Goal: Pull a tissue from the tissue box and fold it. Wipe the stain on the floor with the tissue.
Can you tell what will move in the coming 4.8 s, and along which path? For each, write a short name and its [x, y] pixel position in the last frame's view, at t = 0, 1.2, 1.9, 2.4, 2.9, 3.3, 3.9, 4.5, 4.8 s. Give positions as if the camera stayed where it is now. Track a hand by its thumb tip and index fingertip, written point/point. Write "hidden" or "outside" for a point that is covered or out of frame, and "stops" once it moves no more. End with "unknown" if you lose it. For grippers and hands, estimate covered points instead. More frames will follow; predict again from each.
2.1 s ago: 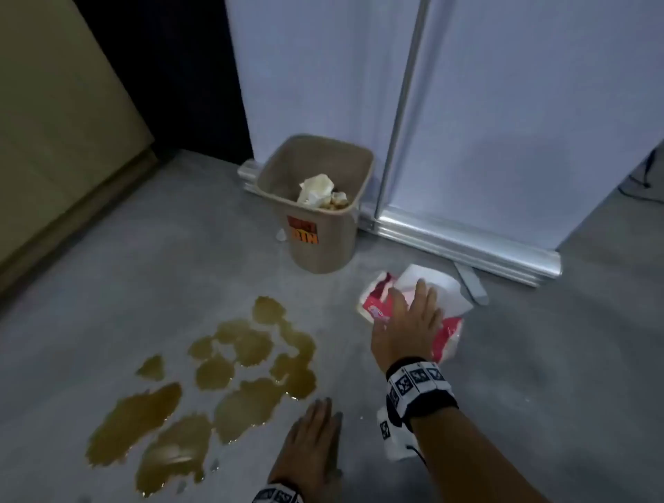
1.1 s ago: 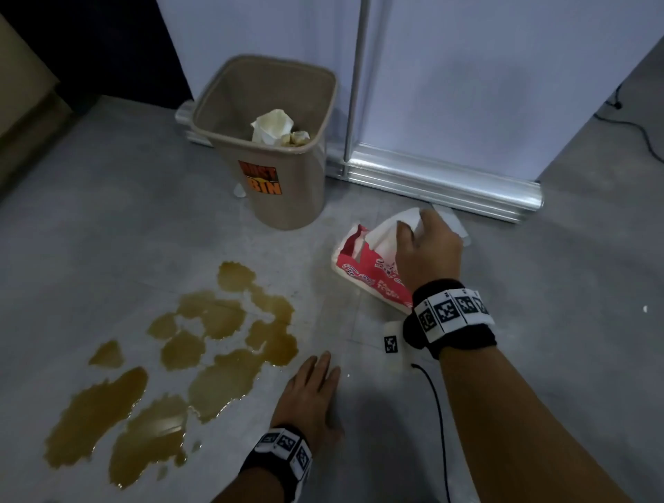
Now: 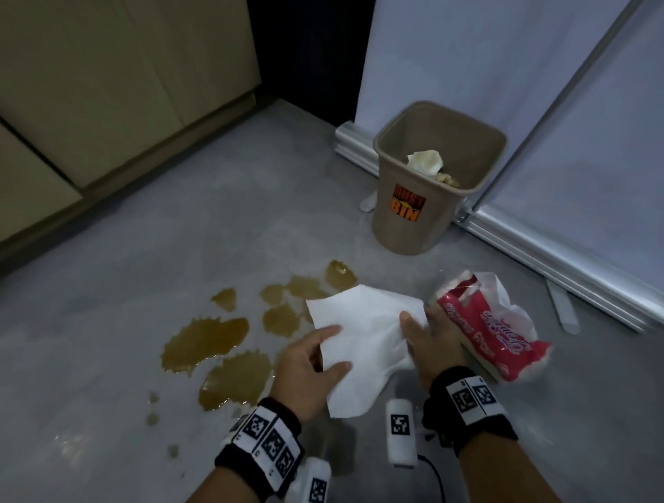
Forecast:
white paper tissue: [365, 342] [349, 377] [362, 378] [352, 362] [353, 366] [363, 366] [349, 371] [356, 371] [357, 380]
left hand: [349, 364]/[338, 322] [316, 361]/[310, 342] [325, 396]/[309, 369] [288, 426]/[195, 435] [293, 419]/[193, 429] stops
right hand: [402, 313]/[409, 311] [383, 324]/[394, 321] [334, 400]/[363, 363] [331, 390]/[353, 348] [333, 389]/[354, 356] [357, 387]/[368, 351] [330, 407]/[344, 370] [344, 391]/[356, 365] [345, 415]/[355, 377]

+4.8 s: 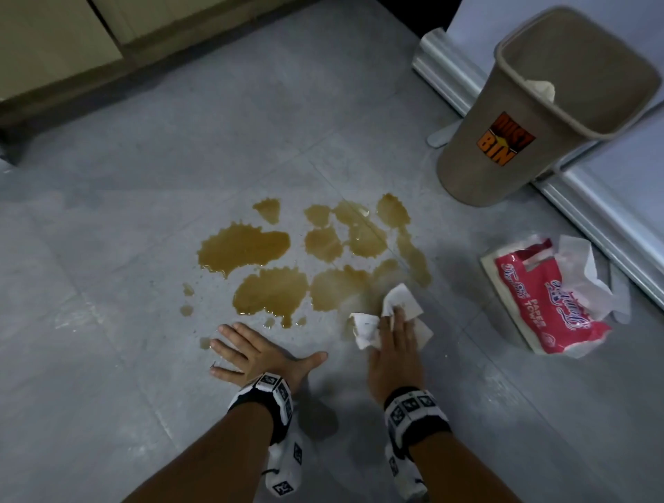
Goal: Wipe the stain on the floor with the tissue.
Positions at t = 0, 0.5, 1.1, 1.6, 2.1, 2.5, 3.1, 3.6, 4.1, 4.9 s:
white paper tissue: [392, 318] [399, 308] [387, 306] [378, 317] [385, 305] [391, 309] [388, 303] [389, 299] [401, 305] [407, 310]
right hand: [374, 347]/[390, 315] [377, 331]/[397, 305] [360, 327]/[380, 302] [359, 353]/[366, 317] [358, 333]/[371, 306] [362, 334]/[378, 306] [356, 325]/[380, 296] [395, 292]/[392, 289] [366, 318]/[377, 293] [376, 326]/[383, 295]

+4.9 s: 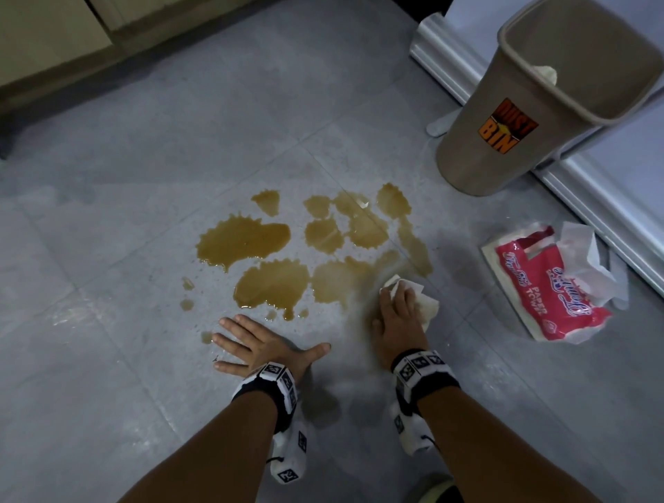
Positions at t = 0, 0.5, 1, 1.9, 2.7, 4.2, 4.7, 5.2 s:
white paper tissue: [410, 300] [392, 299] [399, 307] [398, 301] [383, 301] [390, 318] [390, 310] [370, 295]
right hand: [379, 316]/[385, 286] [363, 322]/[367, 285] [380, 334]/[380, 292] [380, 327]/[374, 290] [402, 302]/[403, 292] [373, 339]/[389, 310] [372, 328]/[391, 299] [355, 316]/[370, 285]

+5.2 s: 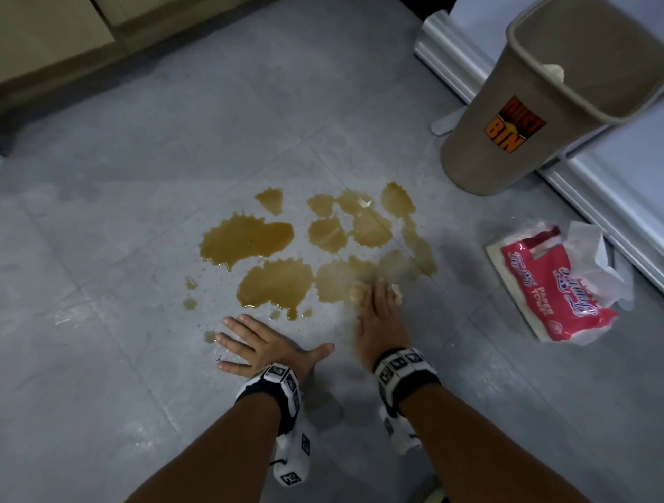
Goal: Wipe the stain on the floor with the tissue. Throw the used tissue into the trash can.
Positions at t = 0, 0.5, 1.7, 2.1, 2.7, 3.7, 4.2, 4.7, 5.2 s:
white paper tissue: [375, 295] [353, 322] [379, 306] [374, 308] [345, 300] [344, 325] [573, 124] [590, 116] [604, 109]
left hand: [338, 332]/[235, 321] [338, 333]/[233, 321] [336, 335]/[233, 321] [336, 338]/[233, 320] [336, 336]/[233, 320] [347, 336]/[247, 325] [508, 119]/[523, 52] [521, 112]/[552, 57] [541, 123]/[584, 26]
right hand: [359, 315]/[374, 284] [342, 356]/[354, 339] [377, 352]/[372, 305] [371, 364]/[366, 313] [338, 340]/[340, 294] [338, 349]/[341, 340] [577, 111]/[581, 95] [602, 97]/[596, 78] [606, 140]/[617, 116]

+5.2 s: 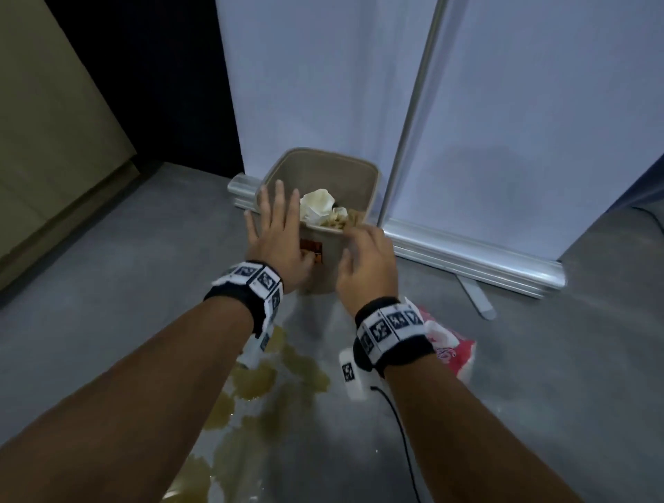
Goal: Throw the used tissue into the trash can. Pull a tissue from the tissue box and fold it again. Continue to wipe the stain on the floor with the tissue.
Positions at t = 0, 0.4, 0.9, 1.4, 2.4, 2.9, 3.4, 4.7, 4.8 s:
white paper tissue: [436, 330] [436, 330] [419, 328] [439, 305] [274, 442] [273, 482] [288, 441] [296, 423] [273, 438]
left hand: [310, 251]/[292, 190] [391, 365]/[372, 311] [410, 381]/[390, 325] [405, 382]/[389, 325] [257, 466]/[253, 461] [232, 463]/[228, 477] [256, 452]/[251, 452] outside outside
right hand: [348, 253]/[344, 235] [415, 349]/[434, 321] [425, 337]/[429, 334] [456, 292]/[458, 305] [305, 404]/[306, 380] [294, 460]/[302, 433] [309, 372]/[312, 366] [283, 453]/[300, 414] [260, 473]/[276, 425]

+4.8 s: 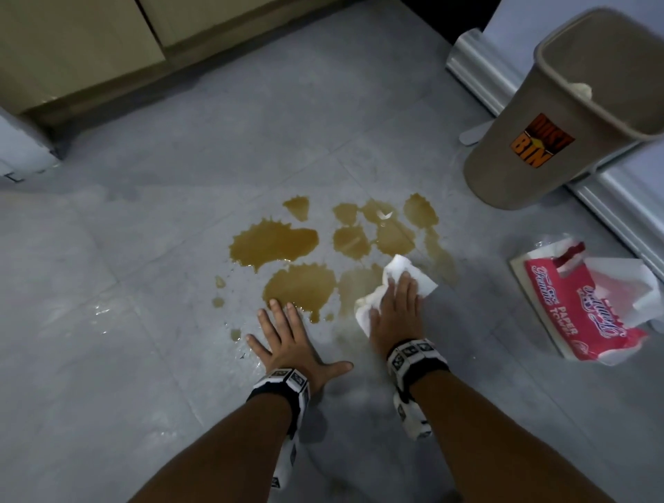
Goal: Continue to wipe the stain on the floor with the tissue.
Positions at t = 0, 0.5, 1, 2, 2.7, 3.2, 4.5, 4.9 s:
white paper tissue: [393, 292] [393, 298] [385, 307] [392, 324] [377, 308] [402, 299] [365, 304] [370, 308]
left hand: [358, 358]/[283, 304] [356, 361]/[281, 305] [356, 360]/[282, 305] [356, 359]/[281, 305] [352, 361]/[282, 304] [313, 335]/[221, 298] [316, 332]/[222, 298] [316, 330]/[220, 298]
right hand: [372, 309]/[394, 286] [367, 318]/[390, 295] [361, 334]/[382, 296] [371, 351]/[389, 311] [375, 308]/[375, 299] [402, 305]/[421, 296] [352, 339]/[366, 325] [375, 303]/[382, 297]

